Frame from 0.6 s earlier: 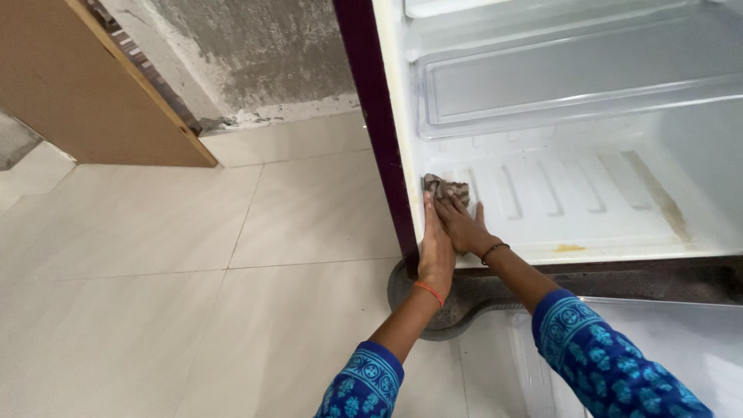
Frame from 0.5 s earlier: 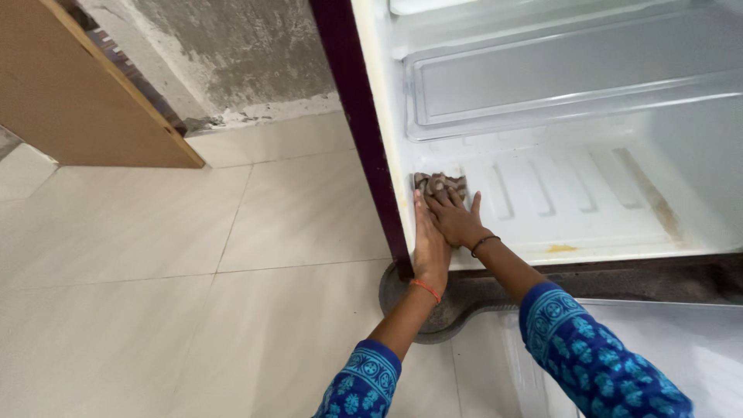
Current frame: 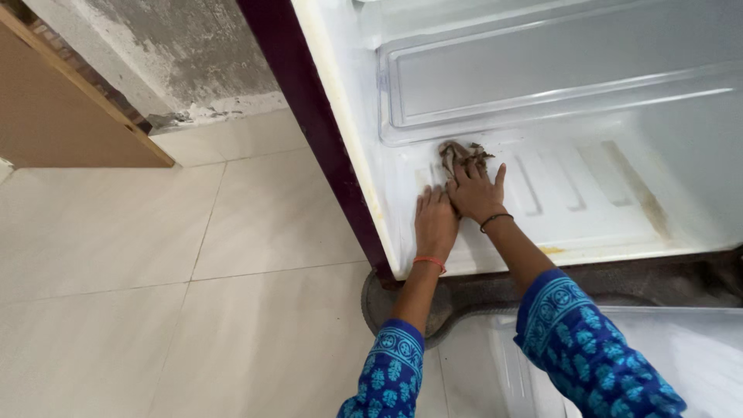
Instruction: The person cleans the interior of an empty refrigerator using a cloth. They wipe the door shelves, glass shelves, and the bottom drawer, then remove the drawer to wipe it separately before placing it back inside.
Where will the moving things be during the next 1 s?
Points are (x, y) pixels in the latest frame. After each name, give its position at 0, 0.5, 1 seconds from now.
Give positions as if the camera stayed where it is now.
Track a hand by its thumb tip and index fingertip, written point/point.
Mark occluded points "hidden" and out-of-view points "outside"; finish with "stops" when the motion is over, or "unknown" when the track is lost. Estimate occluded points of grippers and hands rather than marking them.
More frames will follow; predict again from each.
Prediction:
brown zigzag-patterned cloth: (464, 159) (484, 226) (526, 227)
left hand: (454, 207)/(443, 191) (472, 216)/(465, 236) (495, 192)/(472, 196)
right hand: (451, 184)/(457, 164) (493, 247)/(490, 232) (571, 180)/(556, 175)

